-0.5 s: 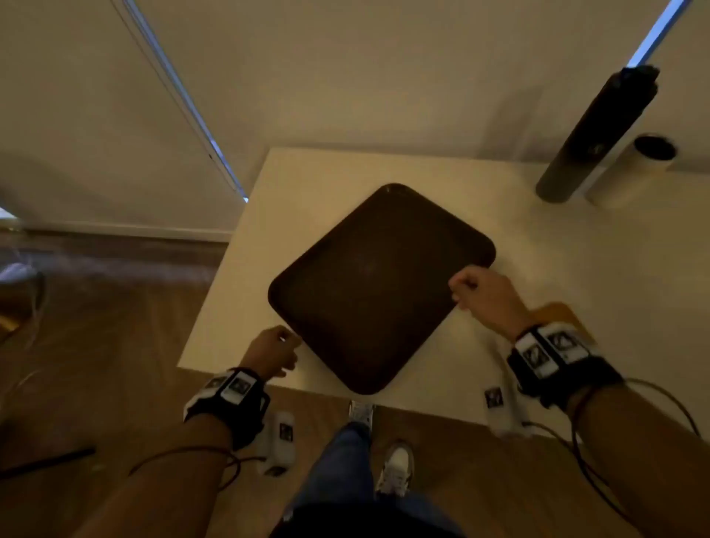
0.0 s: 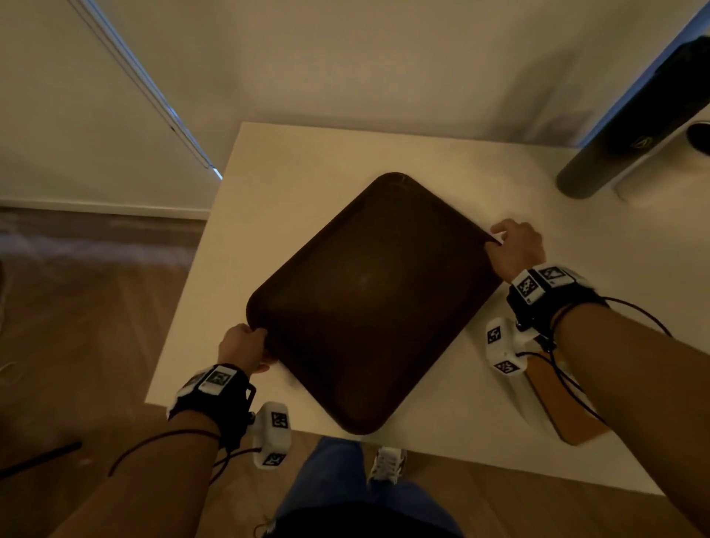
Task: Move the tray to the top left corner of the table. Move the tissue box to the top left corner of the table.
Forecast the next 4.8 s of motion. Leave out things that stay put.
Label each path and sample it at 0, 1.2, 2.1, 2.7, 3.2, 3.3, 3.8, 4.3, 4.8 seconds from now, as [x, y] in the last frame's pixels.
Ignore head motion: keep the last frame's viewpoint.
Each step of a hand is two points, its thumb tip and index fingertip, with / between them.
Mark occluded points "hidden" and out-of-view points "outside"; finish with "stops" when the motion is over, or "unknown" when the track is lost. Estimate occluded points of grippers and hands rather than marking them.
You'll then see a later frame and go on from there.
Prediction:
dark brown tray: [377, 300] [421, 196] stops
tissue box with orange lid: [571, 397] [571, 397] [571, 397] [571, 397] [571, 397] [584, 392] [546, 358] [520, 338] [320, 176]
left hand: [263, 333]/[264, 340] [319, 160]/[327, 151] [324, 156]/[331, 146] [370, 174]/[372, 169] [538, 355]/[529, 348] [543, 372]/[532, 359] [498, 341]/[496, 340] [471, 318]/[474, 316] [280, 169]/[294, 176]
right hand: [488, 243]/[492, 234] [539, 240]/[532, 229] [539, 242]/[534, 229] [566, 244]/[571, 240] [635, 404]/[629, 396] [627, 411]/[624, 401] [585, 382]/[589, 365] [559, 355]/[566, 333] [346, 181]/[360, 167]

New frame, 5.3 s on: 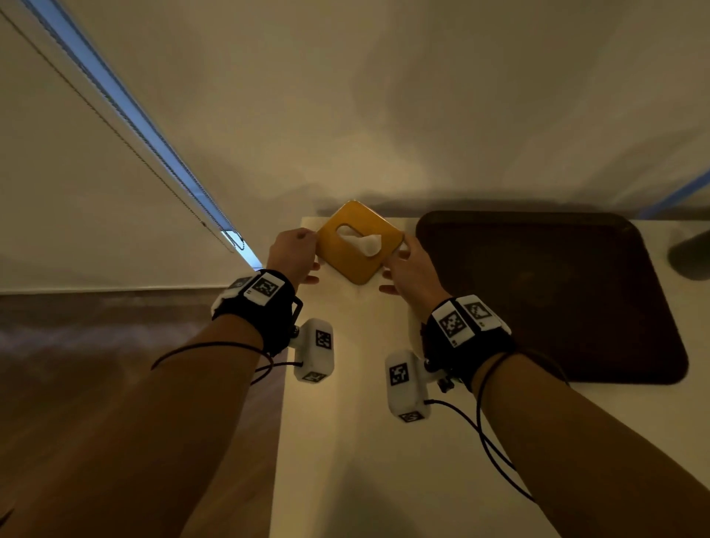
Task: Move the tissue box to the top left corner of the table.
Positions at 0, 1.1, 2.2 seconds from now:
tissue box with orange lid: [359, 242] [336, 231] [329, 223]
left hand: [315, 234]/[325, 240] [297, 225]/[307, 222] [295, 237]/[299, 224]
right hand: [378, 243]/[395, 232] [359, 258]/[371, 238] [363, 232]/[356, 212]

